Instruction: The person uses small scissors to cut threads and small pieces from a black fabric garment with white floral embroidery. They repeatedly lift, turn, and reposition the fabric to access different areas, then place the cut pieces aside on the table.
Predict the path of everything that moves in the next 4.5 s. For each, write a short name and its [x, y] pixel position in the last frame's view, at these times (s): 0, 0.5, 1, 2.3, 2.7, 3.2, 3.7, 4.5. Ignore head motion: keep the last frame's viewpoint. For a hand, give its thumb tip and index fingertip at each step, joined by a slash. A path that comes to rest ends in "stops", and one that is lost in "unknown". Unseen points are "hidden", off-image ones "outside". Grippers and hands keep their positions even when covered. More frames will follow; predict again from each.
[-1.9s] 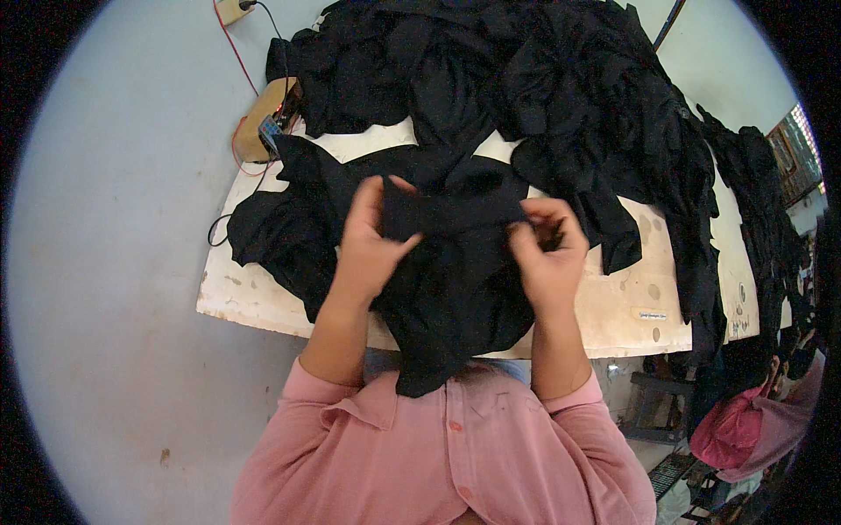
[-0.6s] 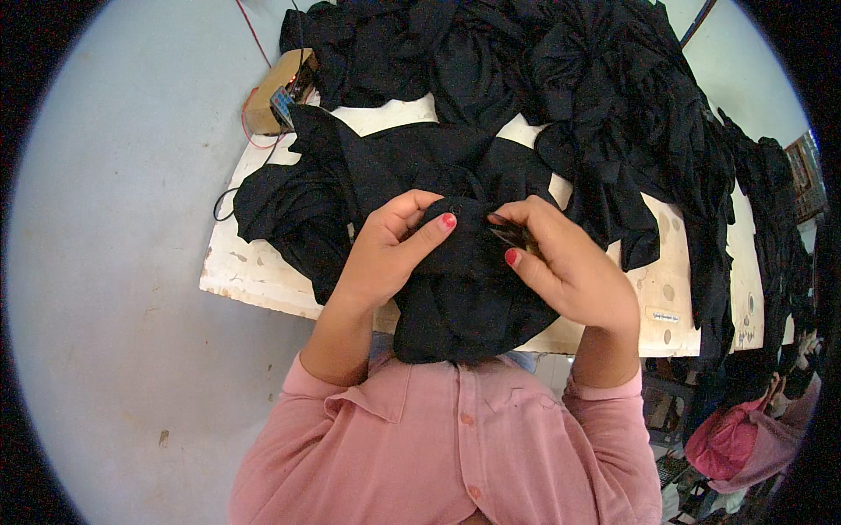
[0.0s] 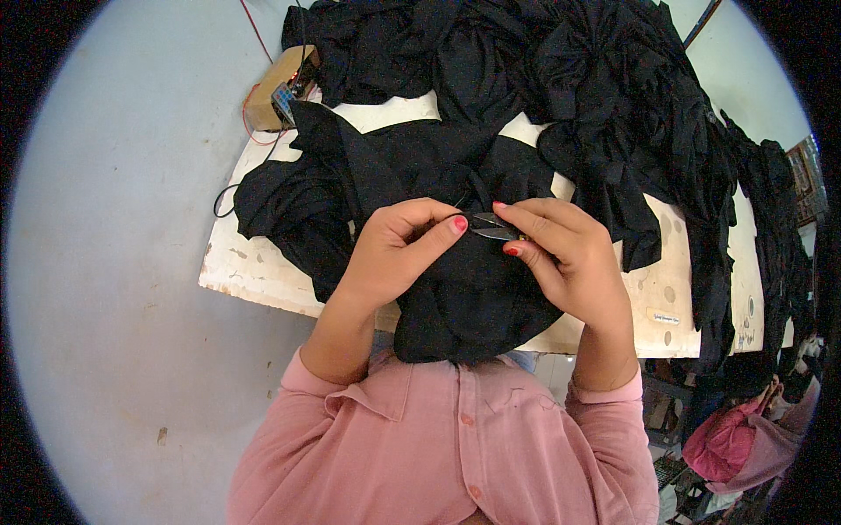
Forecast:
small thread scissors with yellow handle: [505, 231] [510, 235] [534, 207] [506, 232] [503, 226] [501, 230] [502, 230] [518, 240]
left hand: [460, 227]/[462, 233] [466, 233]/[469, 237] [456, 222]/[461, 234] [460, 223]/[469, 210] [474, 235]/[477, 216] [477, 233]/[477, 220] [469, 229]/[478, 215] [468, 228]/[482, 216]
right hand: [512, 246]/[504, 209] [524, 249]/[509, 216] [529, 227]/[528, 191] [502, 246]/[508, 204] [504, 238]/[505, 204] [505, 243]/[502, 212] [506, 241]/[504, 209] [496, 238]/[500, 198]

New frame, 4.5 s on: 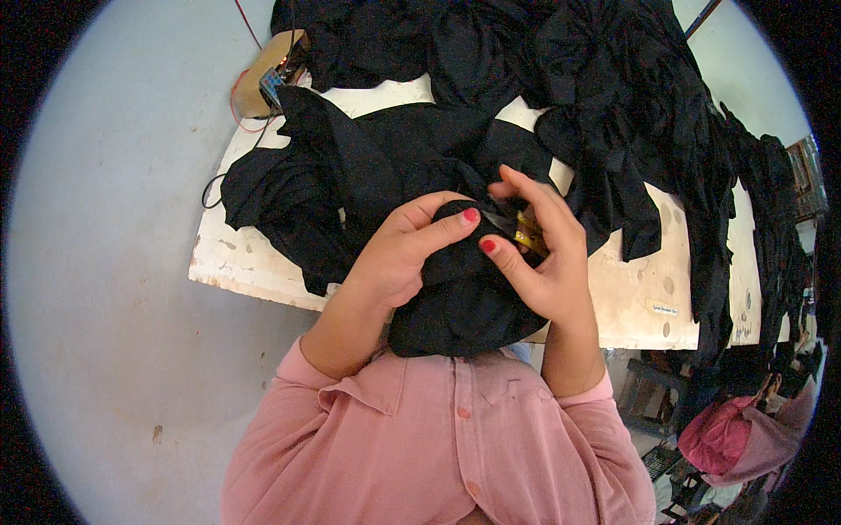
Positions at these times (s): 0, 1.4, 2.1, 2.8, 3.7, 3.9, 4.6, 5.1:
black fabric garment: [444, 260] [454, 239] [461, 271] [454, 218] [463, 217] [485, 231] [496, 230] [464, 241]
small thread scissors with yellow handle: [516, 227] [578, 223] [571, 206] [479, 314] [563, 210] [585, 205] [597, 214] [610, 204]
left hand: [463, 215]/[478, 202] [459, 156]/[460, 113] [490, 243]/[495, 166] [458, 234]/[457, 227] [438, 259]/[449, 218] [471, 236]/[455, 213] [475, 239]/[466, 211] [454, 209]/[458, 191]
right hand: [493, 225]/[497, 184] [526, 202]/[529, 193] [514, 205]/[516, 185] [462, 284]/[464, 266] [523, 199]/[529, 190] [552, 194]/[551, 184] [569, 199]/[556, 191] [595, 192]/[575, 181]

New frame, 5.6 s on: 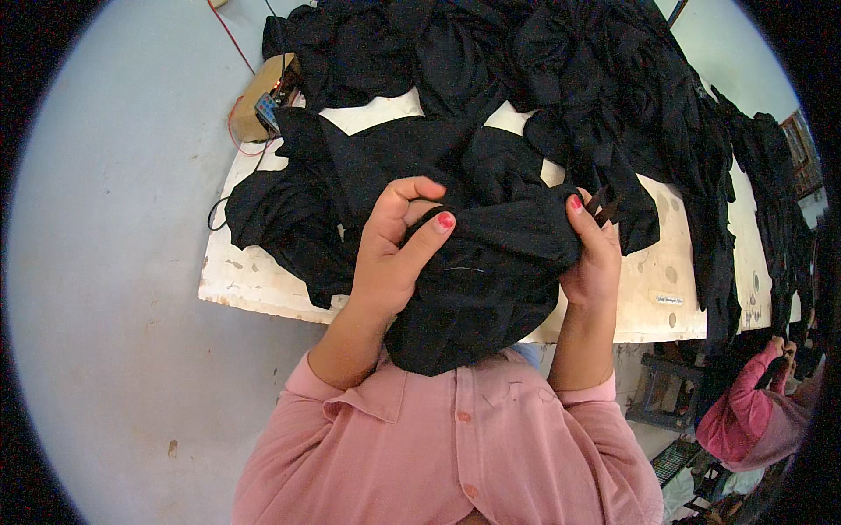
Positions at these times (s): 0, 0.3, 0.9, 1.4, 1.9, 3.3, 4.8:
black fabric garment: [453, 252] [451, 256] [445, 273] [447, 272] [456, 291] [459, 285] [453, 267]
small thread scissors with yellow handle: [599, 211] [571, 218] [497, 237] [535, 216] [508, 242] [527, 237] [514, 222]
left hand: [446, 218]/[438, 191] [451, 220]/[452, 198] [461, 232]/[460, 209] [461, 231]/[461, 217] [478, 249]/[457, 211] [479, 246]/[484, 228] [458, 224]/[471, 217]
right hand: [568, 201]/[554, 190] [556, 193]/[583, 161] [503, 250]/[497, 209] [530, 228]/[532, 189] [514, 257]/[509, 219] [500, 247]/[494, 239] [508, 239]/[516, 184]

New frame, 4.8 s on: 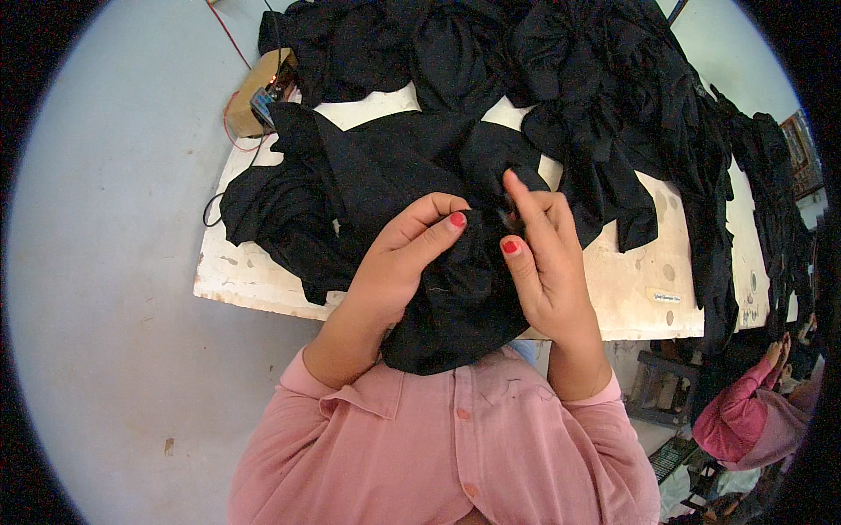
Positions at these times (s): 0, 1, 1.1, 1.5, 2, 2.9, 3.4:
black fabric garment: [449, 262] [451, 262] [450, 263] [455, 267] [450, 266] [432, 246] [437, 265]
small thread scissors with yellow handle: [511, 218] [499, 230] [498, 230] [496, 227] [538, 226] [627, 200] [511, 237]
left hand: [455, 219]/[468, 213] [459, 216]/[475, 211] [459, 214]/[471, 211] [462, 216]/[468, 210] [459, 211]/[464, 201] [404, 170]/[430, 170] [442, 220]/[419, 162]
right hand: [505, 235]/[514, 179] [494, 244]/[495, 204] [495, 244]/[495, 204] [493, 242]/[494, 202] [500, 234]/[524, 193] [607, 177]/[615, 170] [465, 220]/[486, 197]

